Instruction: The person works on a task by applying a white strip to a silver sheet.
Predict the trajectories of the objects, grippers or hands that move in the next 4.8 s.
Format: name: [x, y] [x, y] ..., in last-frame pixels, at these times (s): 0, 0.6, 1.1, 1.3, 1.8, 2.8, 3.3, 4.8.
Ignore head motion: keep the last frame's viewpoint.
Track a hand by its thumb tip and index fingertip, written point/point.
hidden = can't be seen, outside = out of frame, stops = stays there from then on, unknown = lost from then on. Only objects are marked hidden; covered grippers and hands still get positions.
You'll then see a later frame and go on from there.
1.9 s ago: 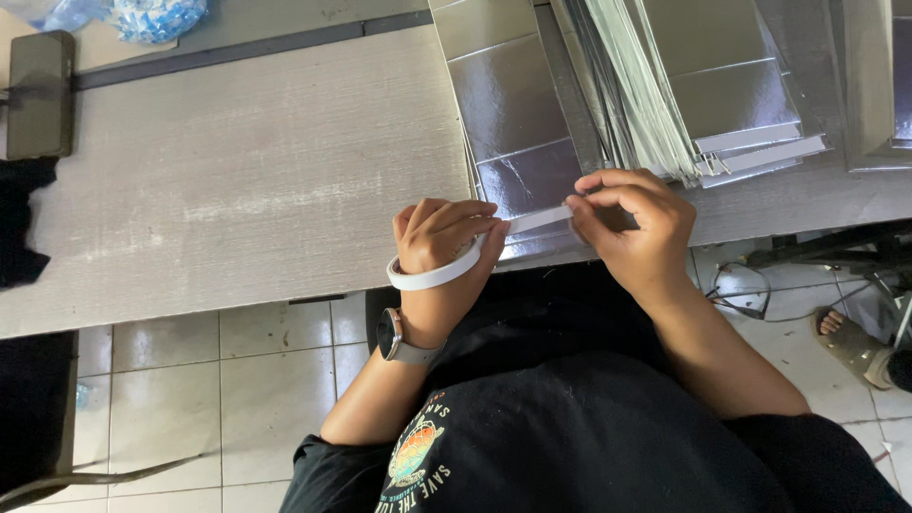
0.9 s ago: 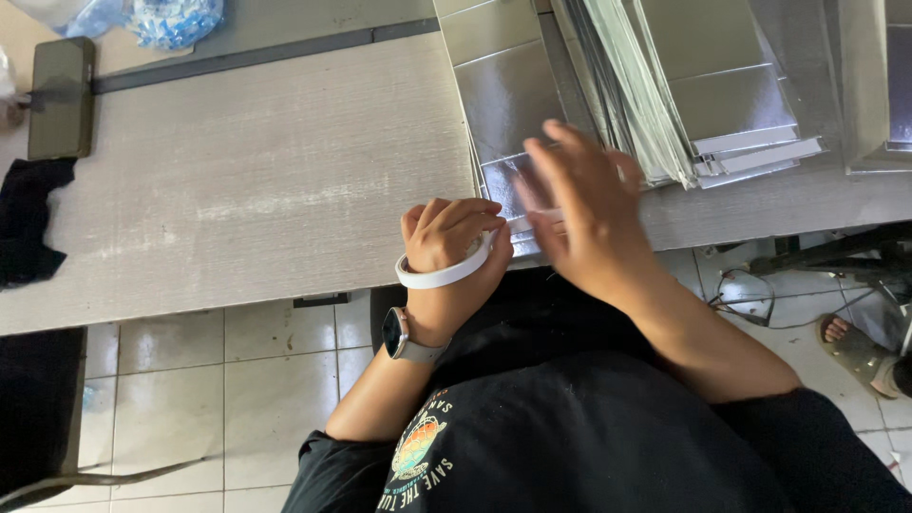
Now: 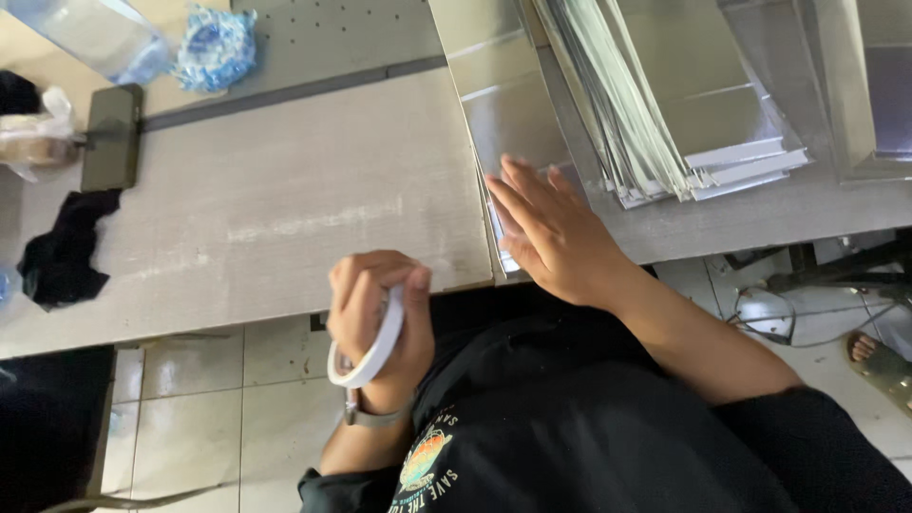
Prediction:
white tape roll: [368, 339] [426, 324] [431, 310] [425, 309] [464, 315] [443, 289] stops
creased silver sheet: [509, 114] [679, 38] [688, 54] stops
left hand: [423, 267]/[422, 283] [491, 271]/[483, 286] [493, 263]/[491, 273] [487, 262]/[482, 271] [545, 289]/[532, 271] [511, 256]/[504, 256] [509, 257]/[503, 257] [500, 265]/[494, 263]
right hand: [502, 252]/[485, 185] [704, 163]/[703, 157] [597, 231]/[587, 204] [537, 275]/[538, 217] [545, 276]/[557, 272] [575, 237]/[592, 249] [573, 240]/[590, 248] [512, 255]/[476, 201]

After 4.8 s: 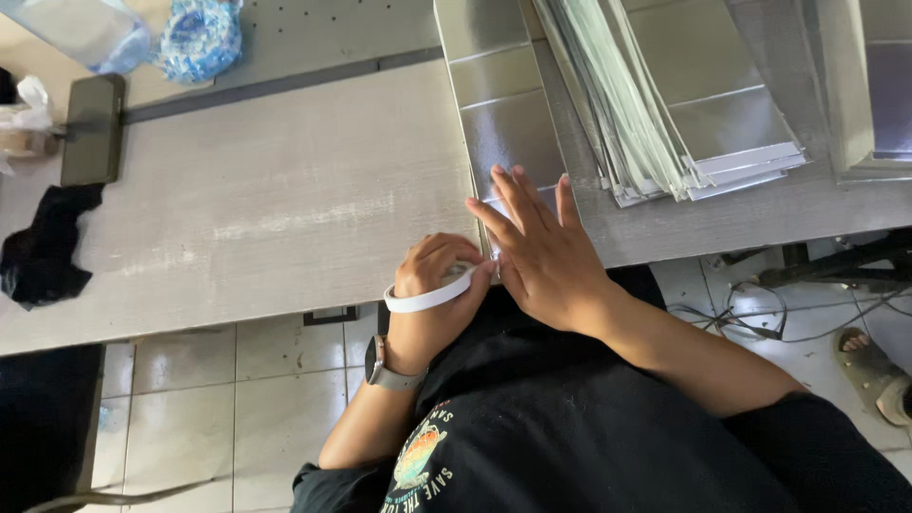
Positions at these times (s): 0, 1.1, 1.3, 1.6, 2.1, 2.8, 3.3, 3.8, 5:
white tape roll: [430, 291] [402, 283] [407, 281] [408, 284] [409, 285] [416, 285] [416, 284] [416, 285] [426, 315]
creased silver sheet: [507, 123] [506, 128] [503, 124] [538, 108] [683, 49] [684, 41] stops
left hand: [492, 267]/[485, 266] [444, 228]/[438, 235] [450, 228]/[441, 235] [455, 230]/[444, 236] [454, 233]/[447, 237] [467, 234]/[455, 238] [468, 232]/[459, 235] [468, 233]/[460, 235] [503, 276]/[485, 264]
right hand: [504, 256]/[468, 202] [512, 278]/[507, 238] [520, 248]/[515, 236] [577, 222]/[575, 227] [722, 164]/[695, 155] [575, 230]/[560, 228] [559, 229]/[555, 227] [555, 231]/[554, 229] [572, 230]/[567, 227]

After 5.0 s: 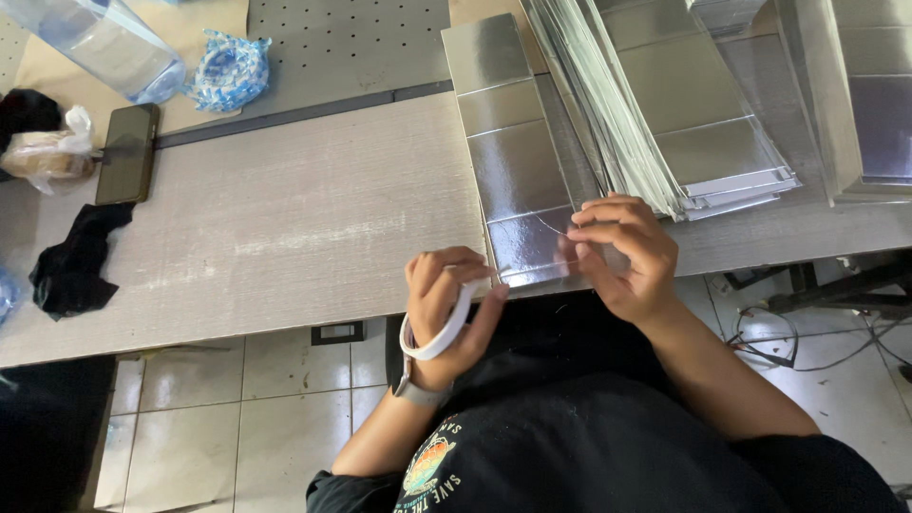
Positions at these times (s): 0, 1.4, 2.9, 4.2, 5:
white tape roll: [436, 322] [440, 311] [447, 317] [450, 294] [450, 296]
left hand: [509, 286]/[492, 274] [514, 281]/[489, 258] [515, 282]/[491, 259] [516, 257]/[511, 262] [515, 262]/[509, 263]
right hand: [574, 245]/[569, 242] [605, 251]/[643, 188] [551, 262]/[557, 220] [561, 239]/[580, 247] [560, 242]/[580, 251]

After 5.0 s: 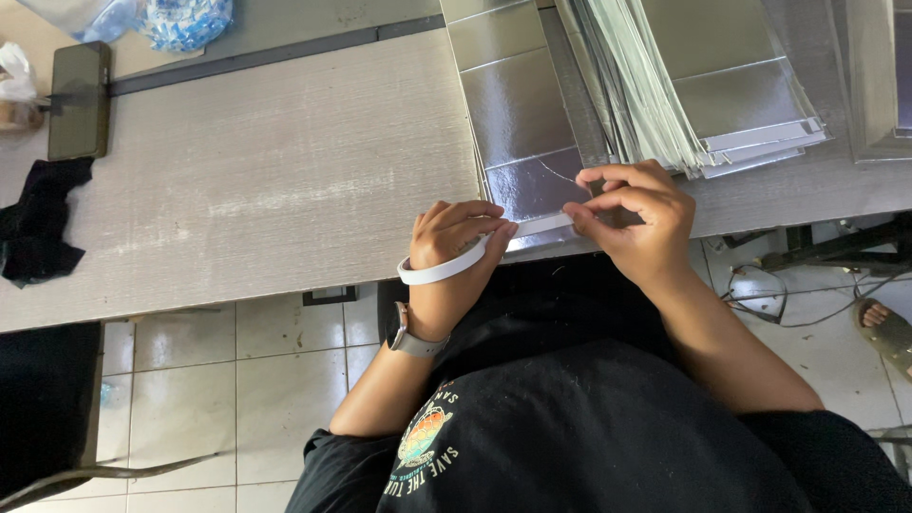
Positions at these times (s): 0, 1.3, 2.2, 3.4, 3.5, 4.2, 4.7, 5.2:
white tape roll: [442, 262] [443, 266] [432, 302] [449, 310] [460, 313] [440, 276] stops
left hand: [513, 225]/[506, 226] [512, 227]/[504, 231] [487, 249]/[478, 257] [536, 281]/[520, 265] [550, 288]/[536, 268] [519, 268]/[499, 232] [508, 236]/[499, 239] [508, 239]/[500, 239]
right hand: [563, 202]/[584, 212] [579, 192]/[596, 168] [507, 227]/[469, 172] [698, 178]/[678, 149] [626, 227]/[617, 204] [592, 235]/[608, 241] [573, 218]/[598, 232] [571, 218]/[596, 231]

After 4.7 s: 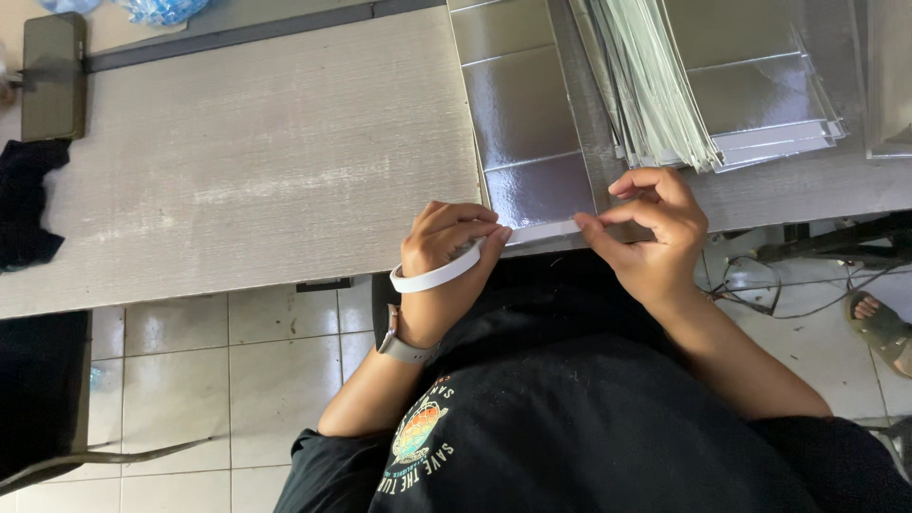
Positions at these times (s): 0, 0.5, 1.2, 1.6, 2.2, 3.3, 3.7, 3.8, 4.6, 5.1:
white tape roll: [435, 268] [435, 269] [434, 270] [432, 269] [423, 265] [442, 307] [445, 301] [446, 301] [459, 309] [441, 271]
creased silver sheet: [514, 81] [514, 81] [514, 81] [514, 81] [514, 81] [532, 53] [751, 11] [726, 10] [731, 29] [731, 29]
left hand: [508, 229]/[500, 231] [509, 231]/[500, 232] [507, 234]/[499, 234] [505, 235]/[497, 235] [495, 239]/[486, 241] [530, 276]/[511, 280] [531, 274]/[512, 273] [531, 273]/[512, 273] [557, 288]/[542, 267] [536, 266]/[507, 205]
right hand: [577, 209]/[602, 225] [574, 210]/[599, 224] [572, 210]/[599, 225] [592, 203]/[623, 199] [507, 226]/[475, 166] [628, 159]/[614, 156] [836, 108]/[844, 107] [800, 104]/[783, 109] [573, 256]/[578, 250] [591, 222]/[603, 230]

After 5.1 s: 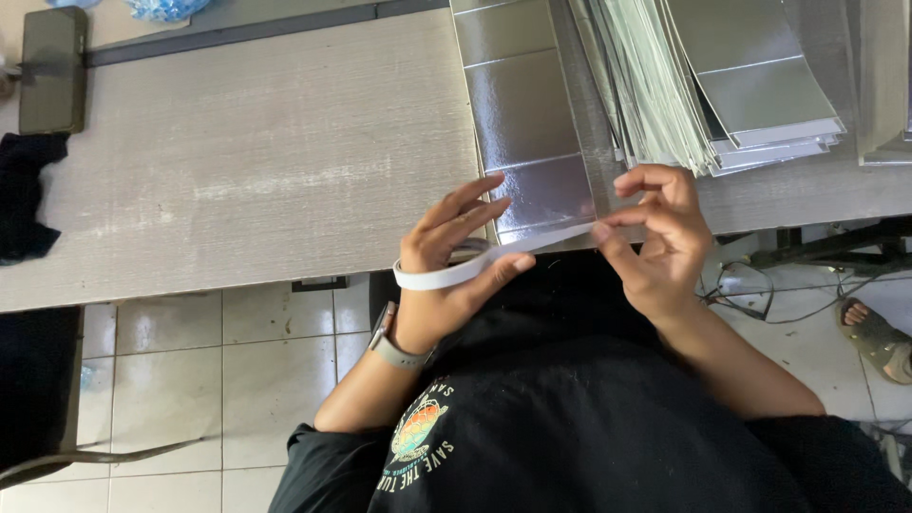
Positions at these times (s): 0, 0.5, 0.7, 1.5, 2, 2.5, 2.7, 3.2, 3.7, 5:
white tape roll: [443, 266] [438, 262] [438, 264] [440, 264] [438, 264] [437, 254] [425, 261] [427, 292] [427, 298] [385, 302]
creased silver sheet: [516, 84] [516, 84] [516, 84] [516, 84] [516, 84] [516, 84] [516, 84] [516, 84] [516, 84] [618, 60]
left hand: [538, 262]/[510, 201] [514, 229]/[506, 226] [511, 228]/[505, 226] [511, 229]/[506, 226] [511, 230]/[505, 230] [505, 241]/[504, 229] [490, 235]/[478, 240] [496, 243]/[478, 261] [492, 239]/[476, 260] [455, 237]/[445, 259]
right hand: [591, 220]/[603, 228] [571, 208]/[596, 221] [574, 208]/[596, 223] [573, 208]/[596, 224] [587, 204]/[621, 204] [509, 225]/[479, 168] [503, 227]/[477, 164] [502, 230]/[469, 172] [499, 228]/[463, 181] [681, 105]/[687, 83]

